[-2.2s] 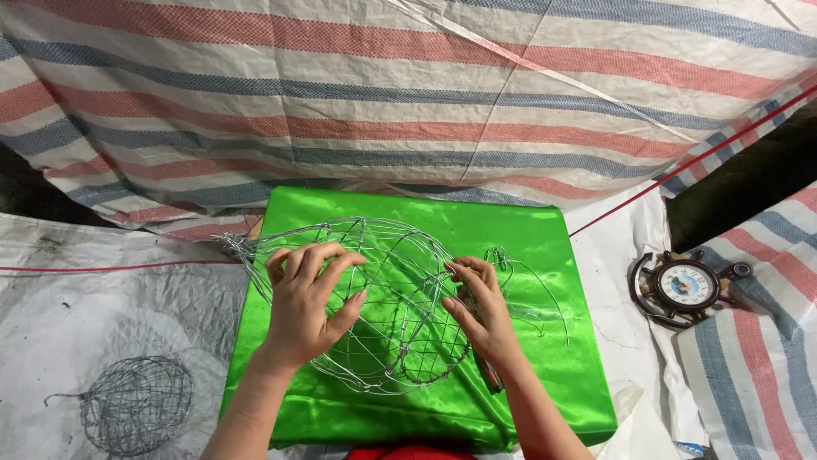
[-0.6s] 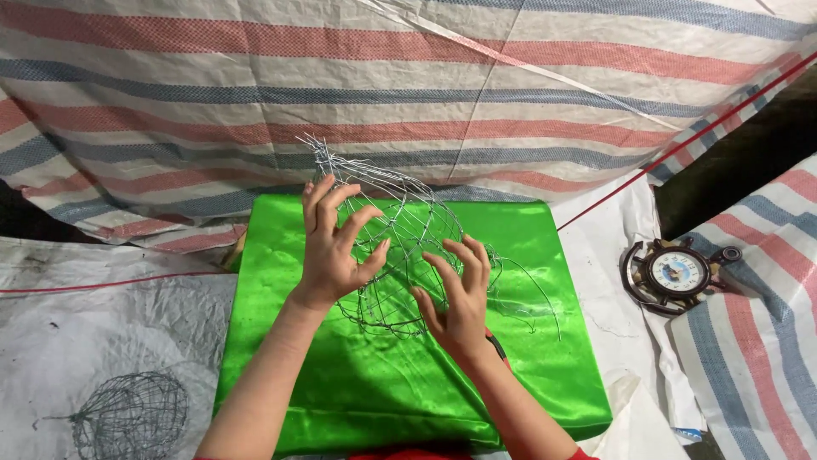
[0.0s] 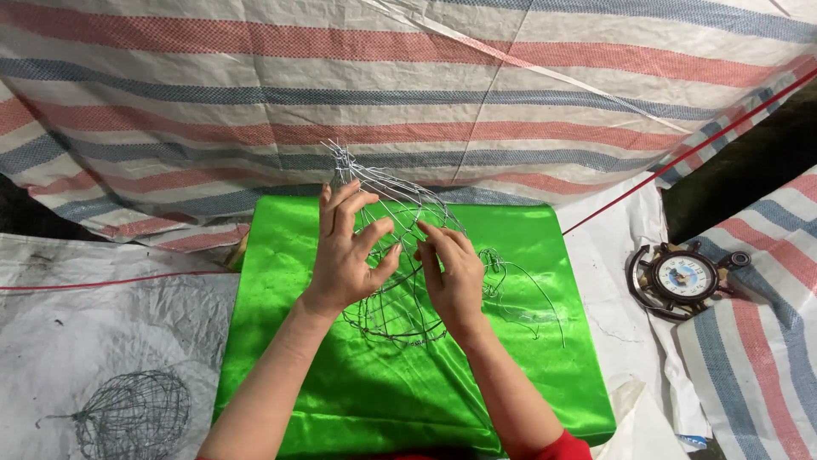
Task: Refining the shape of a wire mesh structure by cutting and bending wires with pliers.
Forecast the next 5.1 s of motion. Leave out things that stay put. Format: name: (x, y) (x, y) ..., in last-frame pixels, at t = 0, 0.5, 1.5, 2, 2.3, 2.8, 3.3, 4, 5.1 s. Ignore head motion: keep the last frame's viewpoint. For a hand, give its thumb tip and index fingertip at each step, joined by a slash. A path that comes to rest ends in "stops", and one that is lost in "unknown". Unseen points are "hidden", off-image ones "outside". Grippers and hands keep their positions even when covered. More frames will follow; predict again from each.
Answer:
silver wire mesh cage: (396, 253) (396, 252) (411, 258) (403, 258) (404, 259) (413, 263) (415, 264) (408, 279) (410, 276)
left hand: (400, 250)/(390, 231) (380, 223)/(379, 222) (395, 231)/(392, 225) (397, 270)/(367, 229) (394, 266)/(376, 229) (412, 260)/(399, 248) (421, 256)/(405, 249) (410, 278)/(394, 275) (417, 305)/(396, 249)
right hand: (421, 242)/(418, 223) (419, 256)/(421, 232) (414, 266)/(411, 261) (417, 269)/(411, 258) (417, 269)/(406, 262) (422, 281)/(419, 264) (431, 276)/(425, 272) (428, 287)/(428, 263) (428, 288)/(427, 266)

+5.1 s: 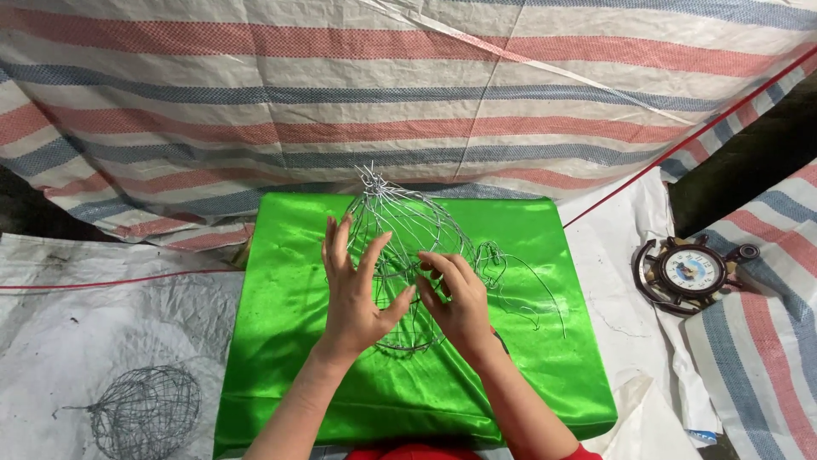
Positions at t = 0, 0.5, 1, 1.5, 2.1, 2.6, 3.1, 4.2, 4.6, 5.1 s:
silver wire mesh cage: (403, 262) (402, 260) (397, 264) (394, 269) (385, 270) (382, 265) (383, 264) (369, 276) (322, 275) (323, 248)
left hand: (411, 290)/(389, 236) (409, 281)/(390, 231) (385, 281)/(382, 236) (387, 288)/(375, 241) (376, 284)/(351, 256) (366, 278)/(349, 250) (363, 275)/(345, 246) (325, 287)/(319, 252) (236, 296)/(208, 260) (257, 287)/(214, 255)
right hand: (422, 274)/(420, 251) (419, 283)/(418, 251) (424, 291)/(426, 254) (441, 272)/(449, 243) (426, 292)/(433, 266) (403, 311)/(416, 277) (400, 318)/(406, 280) (413, 310)/(427, 263) (448, 290)/(457, 257) (395, 318)/(390, 299)

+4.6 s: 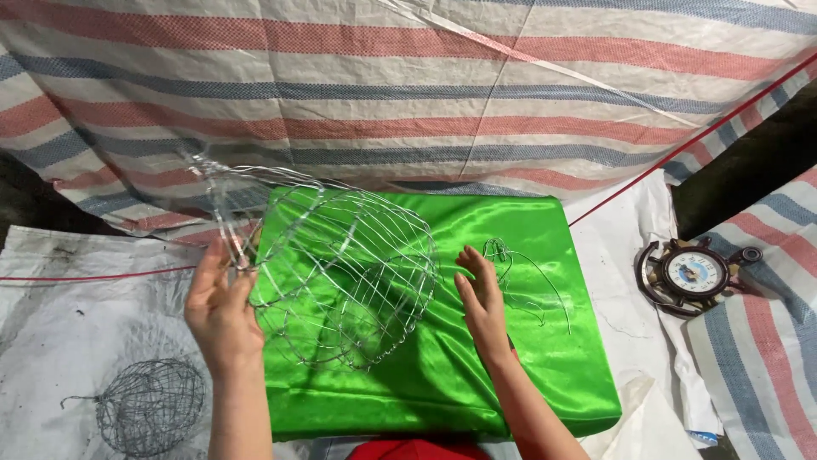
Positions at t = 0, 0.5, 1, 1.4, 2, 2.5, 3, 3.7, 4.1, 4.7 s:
silver wire mesh cage: (334, 262) (334, 237) (367, 237) (362, 265) (371, 260) (374, 255) (373, 255) (366, 255) stops
left hand: (251, 281)/(224, 245) (272, 271)/(232, 238) (333, 249)/(335, 212) (319, 261)/(325, 230) (326, 250)/(331, 235) (329, 248)/(333, 229) (327, 234)/(333, 223) (322, 239)/(331, 223) (321, 230)/(329, 219) (319, 242)/(328, 222)
right hand: (457, 280)/(466, 248) (402, 310)/(397, 291) (421, 277)/(441, 226) (393, 309)/(423, 258) (429, 279)/(446, 245) (423, 261)/(429, 231) stops

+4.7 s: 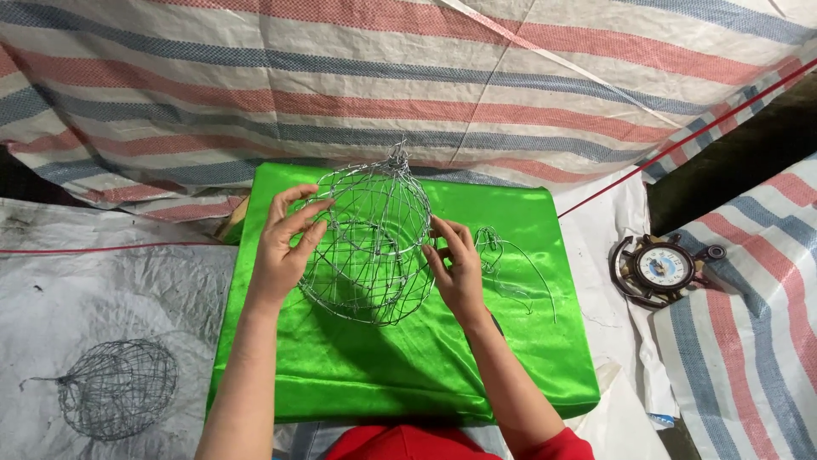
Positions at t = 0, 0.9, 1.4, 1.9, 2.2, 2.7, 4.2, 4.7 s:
silver wire mesh cage: (368, 240) (369, 242) (340, 231) (342, 205) (382, 227) (405, 231) (405, 242) (401, 245)
left hand: (320, 223)/(330, 203) (352, 248)/(337, 217) (265, 230)/(251, 227) (321, 232)/(289, 207) (446, 288)/(393, 242) (294, 255)/(279, 226) (394, 259)/(356, 197) (390, 262)/(355, 199)
right hand: (424, 246)/(433, 217) (451, 241)/(457, 214) (406, 270)/(413, 241) (437, 257)/(454, 223) (435, 230)/(457, 191) (472, 197)/(486, 152) (433, 213)/(433, 156) (452, 269)/(468, 229)

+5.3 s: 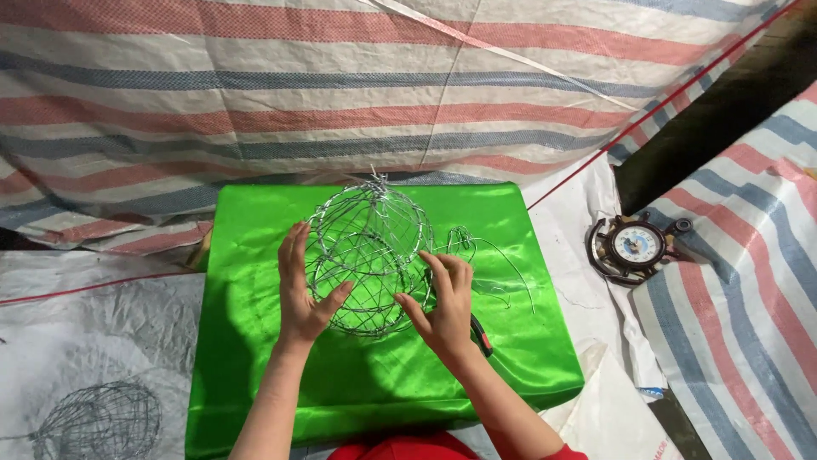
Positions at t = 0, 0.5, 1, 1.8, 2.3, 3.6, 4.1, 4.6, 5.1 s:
silver wire mesh cage: (368, 257) (366, 255) (359, 245) (356, 261) (347, 261) (366, 263) (361, 262) (353, 262) (351, 266)
red and black pliers: (476, 330) (476, 330) (476, 330) (476, 330) (476, 330) (476, 330) (455, 306) (497, 308) (464, 295)
left hand: (351, 284)/(308, 225) (350, 288)/(299, 232) (369, 304)/(289, 276) (332, 264)/(284, 212) (357, 237)/(326, 180) (368, 279)/(318, 206) (365, 282)/(317, 214) (366, 266)/(318, 198) (380, 224)/(368, 187)
right hand: (395, 296)/(421, 253) (394, 283)/(415, 249) (407, 271)/(423, 236) (412, 253)/(420, 213) (364, 226)/(367, 181) unknown

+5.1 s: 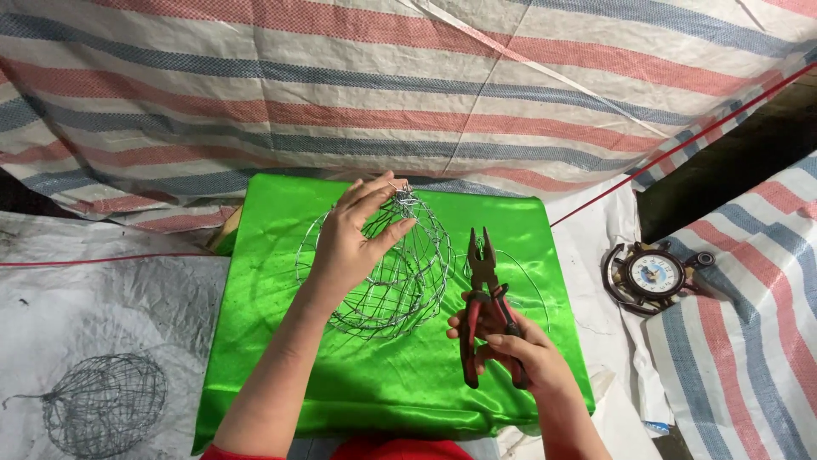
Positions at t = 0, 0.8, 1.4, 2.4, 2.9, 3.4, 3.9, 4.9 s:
red and black pliers: (486, 303) (504, 296) (483, 272) (474, 248) (476, 252) (475, 259) (477, 264) (498, 285)
left hand: (412, 224)/(404, 186) (422, 199)/(406, 173) (428, 216)/(413, 180) (422, 223)/(403, 173) (421, 228)/(392, 172) (423, 228)/(392, 165) (425, 229)/(396, 163) (418, 212)/(415, 184)
right hand: (490, 338)/(469, 307) (507, 336)/(481, 302) (481, 315)/(463, 270) (484, 270)/(485, 229) (474, 285)/(473, 245) (470, 290)/(462, 273) (471, 300)/(461, 273) (511, 325)/(477, 277)

